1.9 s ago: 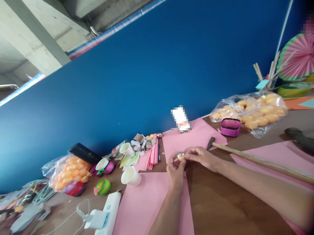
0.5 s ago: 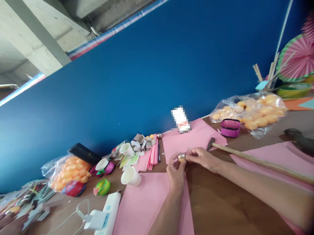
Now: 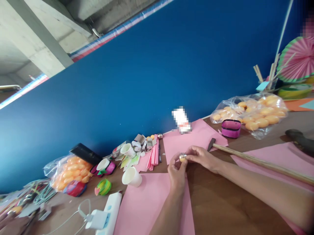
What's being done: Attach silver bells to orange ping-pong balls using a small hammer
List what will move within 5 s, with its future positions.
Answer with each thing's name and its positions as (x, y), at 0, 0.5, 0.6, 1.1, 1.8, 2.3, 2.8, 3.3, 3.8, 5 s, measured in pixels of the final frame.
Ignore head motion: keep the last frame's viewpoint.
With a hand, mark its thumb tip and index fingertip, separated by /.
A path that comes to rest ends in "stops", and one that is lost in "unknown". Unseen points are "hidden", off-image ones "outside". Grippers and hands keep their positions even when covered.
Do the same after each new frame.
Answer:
orange ping-pong ball with silver pieces: (183, 158) (182, 159) (182, 158) (183, 157) (184, 157) (184, 157) (183, 158) (183, 158) (183, 157) (175, 155)
right hand: (187, 157)/(188, 155) (186, 159)/(183, 155) (185, 161)/(183, 155) (186, 157)/(182, 153) (186, 156)/(183, 154) (186, 156)/(183, 153) (186, 156)/(184, 154) (186, 155)/(185, 154) (186, 155)/(186, 155) (180, 188)/(177, 186)

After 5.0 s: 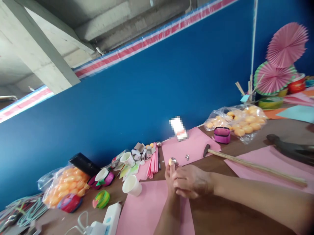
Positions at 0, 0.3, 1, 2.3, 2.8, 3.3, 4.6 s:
orange ping-pong ball with silver pieces: (174, 161) (172, 161) (149, 149) (193, 176) (188, 174) stops
small hammer with light wooden handle: (247, 164) (247, 164) (247, 164) (242, 160) (227, 188) stops
right hand: (180, 192)/(177, 190) (173, 205)/(169, 202) outside/(195, 230) (260, 167)/(248, 165) (267, 215)/(248, 201) (259, 213)/(248, 208) (257, 210)/(251, 214)

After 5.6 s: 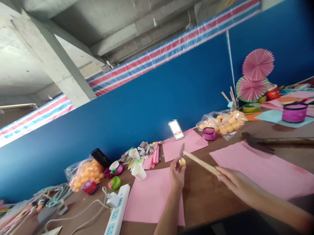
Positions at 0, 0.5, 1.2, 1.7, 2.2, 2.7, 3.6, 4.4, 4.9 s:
right hand: (219, 174)/(215, 176) (220, 175)/(215, 174) (219, 177)/(213, 175) (219, 176)/(214, 176) (219, 177)/(214, 176) (219, 174)/(215, 173) (218, 173)/(215, 176) (217, 175)/(216, 179) (217, 175)/(218, 183)

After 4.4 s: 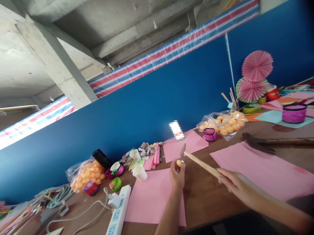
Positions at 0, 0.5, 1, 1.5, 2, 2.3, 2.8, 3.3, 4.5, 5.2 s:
left hand: (184, 164)/(178, 158) (183, 163)/(179, 159) (181, 163)/(179, 158) (179, 162)/(179, 159) (177, 162)/(180, 160) stops
right hand: (218, 176)/(217, 179) (218, 176)/(219, 183) (216, 175)/(219, 184) (216, 175)/(219, 184) (217, 178)/(220, 186) (219, 176)/(220, 184) (219, 177)/(222, 186) (219, 177)/(222, 186) (218, 182)/(220, 190) (218, 179)/(219, 188)

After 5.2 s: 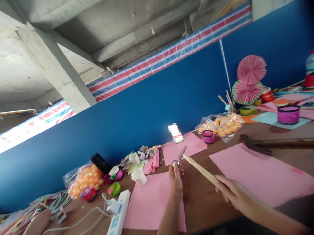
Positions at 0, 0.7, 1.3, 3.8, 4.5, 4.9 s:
orange ping-pong ball with silver pieces: (176, 164) (177, 164) (177, 164) (180, 166) (170, 168) (176, 164)
small hammer with light wooden handle: (206, 174) (206, 175) (207, 174) (227, 155) stops
left hand: (175, 165)/(177, 163) (178, 165)/(175, 160) (182, 167)/(175, 161) (181, 169)/(176, 160) (171, 167)/(170, 164) (179, 164)/(173, 160)

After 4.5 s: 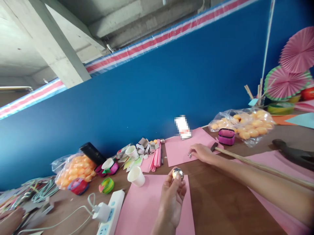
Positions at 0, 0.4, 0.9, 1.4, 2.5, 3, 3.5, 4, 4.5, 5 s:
orange ping-pong ball with silver pieces: (178, 174) (183, 169) (188, 161) (188, 164) (190, 164) stops
left hand: (179, 174)/(176, 168) (189, 169)/(180, 162) (193, 165)/(184, 154) (193, 166)/(185, 157) (191, 166)/(186, 158) (194, 167)/(188, 159) (195, 168)/(189, 159) stops
right hand: (192, 152)/(191, 154) (195, 151)/(194, 152) (195, 153)/(196, 155) (195, 158)/(197, 162) (197, 158)/(196, 160) (195, 162)/(195, 166) (195, 162)/(195, 166) stops

